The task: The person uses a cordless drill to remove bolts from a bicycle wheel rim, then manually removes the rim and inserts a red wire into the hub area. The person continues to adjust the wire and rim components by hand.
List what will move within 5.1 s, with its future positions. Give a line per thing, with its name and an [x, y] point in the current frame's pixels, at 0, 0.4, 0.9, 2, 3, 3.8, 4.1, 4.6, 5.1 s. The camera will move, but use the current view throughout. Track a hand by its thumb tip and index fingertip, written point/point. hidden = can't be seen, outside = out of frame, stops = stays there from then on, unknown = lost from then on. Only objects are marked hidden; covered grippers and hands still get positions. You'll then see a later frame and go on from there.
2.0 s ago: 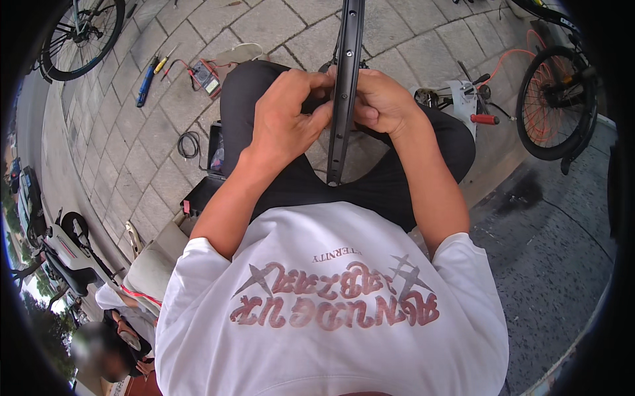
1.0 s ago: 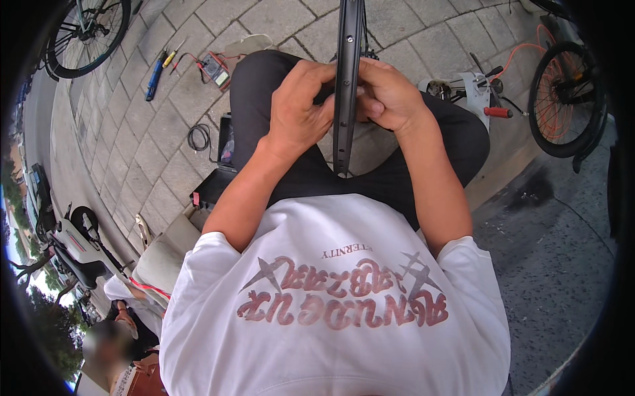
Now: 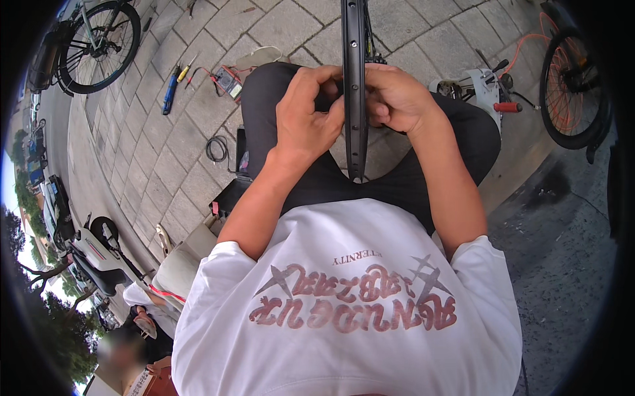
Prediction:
black bicycle wheel without tire: [355, 85] [353, 85] [354, 85] [348, 80] [368, 78] [358, 87] [364, 87] [362, 90] [374, 90]
small red spoke wrench: hidden hidden [366, 88] [360, 80] [379, 79] [373, 83] hidden hidden hidden
left hand: [346, 93]/[341, 83] [349, 91]/[342, 83] [352, 89]/[339, 88] [344, 91]/[335, 86] [372, 118]/[368, 82] [367, 127]/[359, 81] [375, 129]/[363, 84] [369, 129]/[359, 89] [361, 134]/[365, 90]
right hand: [353, 67]/[351, 83] [353, 68]/[351, 83] [367, 68]/[345, 82] [371, 72]/[347, 78] [384, 77]/[373, 68] [376, 81]/[361, 72] [380, 78]/[364, 74] [374, 75]/[356, 78] [368, 71]/[352, 73]

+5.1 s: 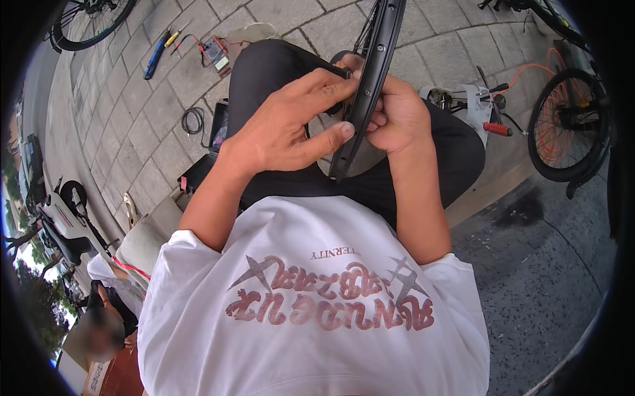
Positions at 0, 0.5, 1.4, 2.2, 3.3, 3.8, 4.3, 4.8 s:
left hand: [347, 130]/[360, 86] [353, 96]/[360, 74] [354, 93]/[354, 76] [354, 94]/[348, 79] [365, 95]/[349, 84] [356, 96]/[353, 80] stops
right hand: [366, 66]/[349, 66] [362, 67]/[358, 75] [367, 70]/[363, 76] [359, 64]/[351, 70] [373, 63]/[348, 66] [365, 63]/[343, 63] [381, 64]/[357, 73] [371, 63]/[350, 70]

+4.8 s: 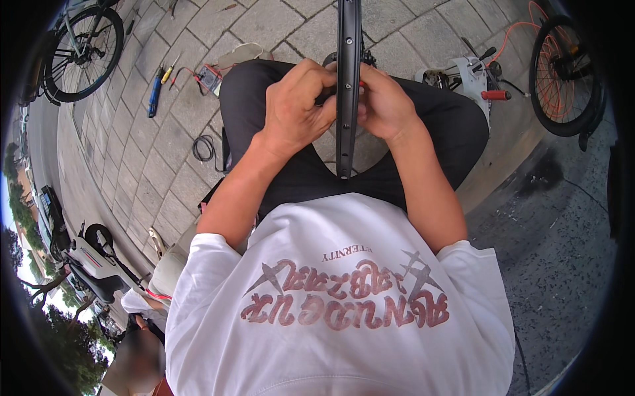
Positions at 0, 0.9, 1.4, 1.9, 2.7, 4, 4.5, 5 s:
black bicycle wheel without tire: [348, 84] [346, 83] [348, 82] [358, 80] [362, 79] [346, 68] [357, 68] [338, 60]
small red spoke wrench: [362, 87] [360, 81] [362, 81] hidden hidden [358, 59] [370, 58] [346, 52]
left hand: [347, 92]/[336, 82] [351, 88]/[340, 83] [348, 86]/[339, 82] [356, 88]/[337, 88] [349, 87]/[344, 77] [362, 76]/[344, 45] [363, 99]/[358, 57] [344, 99]/[341, 54]
right hand: [352, 59]/[334, 70] [353, 62]/[344, 78] [361, 63]/[353, 77] [369, 57]/[352, 74] [359, 57]/[345, 68] [368, 46]/[357, 38] [372, 59]/[362, 50] [353, 53]/[336, 49]

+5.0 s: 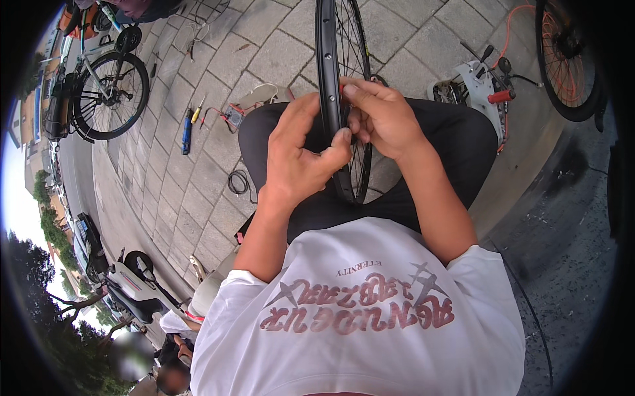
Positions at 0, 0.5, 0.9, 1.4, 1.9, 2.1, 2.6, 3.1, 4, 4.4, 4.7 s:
black bicycle wheel without tire: [334, 99] [335, 98] [339, 97] [344, 98] [347, 100] [347, 101] [348, 101] [349, 102] [345, 106] stops
left hand: [343, 136]/[333, 95] [329, 126]/[327, 100] [333, 119]/[333, 95] [341, 108]/[324, 105] [336, 112]/[329, 95] [337, 112]/[328, 104] [343, 114]/[331, 101] [347, 113]/[330, 105] [341, 113]/[330, 98] [345, 109]/[331, 102] [339, 107]/[330, 100]
right hand: [349, 89]/[334, 86] [352, 80]/[334, 82] [336, 85]/[333, 93] [345, 81]/[334, 93] [338, 83]/[332, 94] [338, 82]/[323, 93] [345, 80]/[330, 91] [349, 73]/[333, 89] [335, 81]/[335, 93] [346, 77]/[338, 93] [341, 79]/[334, 92]

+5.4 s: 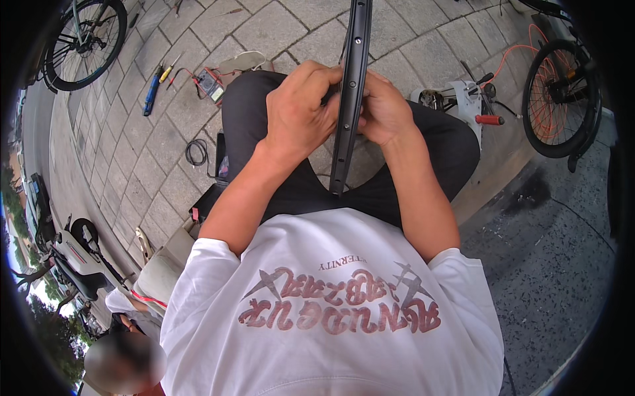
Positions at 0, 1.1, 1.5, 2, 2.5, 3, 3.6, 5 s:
small red spoke wrench: hidden hidden [366, 96] [377, 80] [365, 73] hidden hidden hidden
left hand: [350, 89]/[342, 77] [377, 71]/[362, 46] [370, 118]/[367, 75] [360, 131]/[357, 89] [357, 130]/[354, 87] [352, 138]/[343, 83] [356, 142]/[348, 85] [358, 121]/[342, 101]
right hand: [353, 62]/[342, 76] [363, 55]/[350, 58] [374, 84]/[363, 78] [389, 79]/[376, 75] [364, 76]/[351, 72] [359, 76]/[342, 69] [364, 79]/[345, 74] [374, 85]/[344, 79]

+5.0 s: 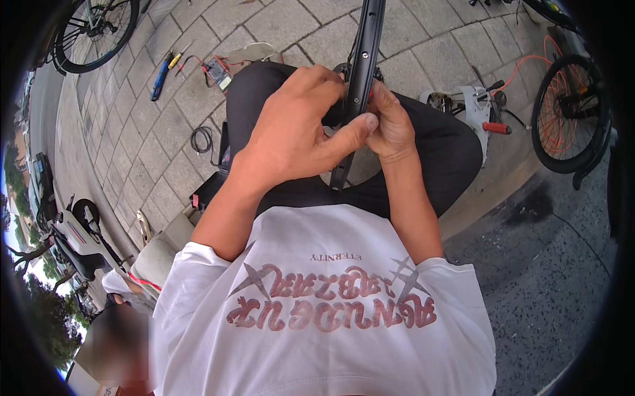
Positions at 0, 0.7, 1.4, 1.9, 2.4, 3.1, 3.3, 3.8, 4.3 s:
left hand: [360, 119]/[345, 97] [354, 103]/[359, 86] [370, 95]/[343, 98] [351, 103]/[338, 87] [359, 95]/[337, 90] [354, 95]/[335, 90] [362, 96]/[333, 95] [350, 100]/[338, 87] [355, 98]/[346, 81]
right hand: [380, 83]/[350, 76] [354, 73]/[348, 78] [372, 68]/[349, 77] [356, 66]/[338, 70] [373, 71]/[351, 78] [351, 69]/[342, 78] [370, 70]/[343, 72] [349, 66]/[338, 77] [359, 63]/[338, 69]

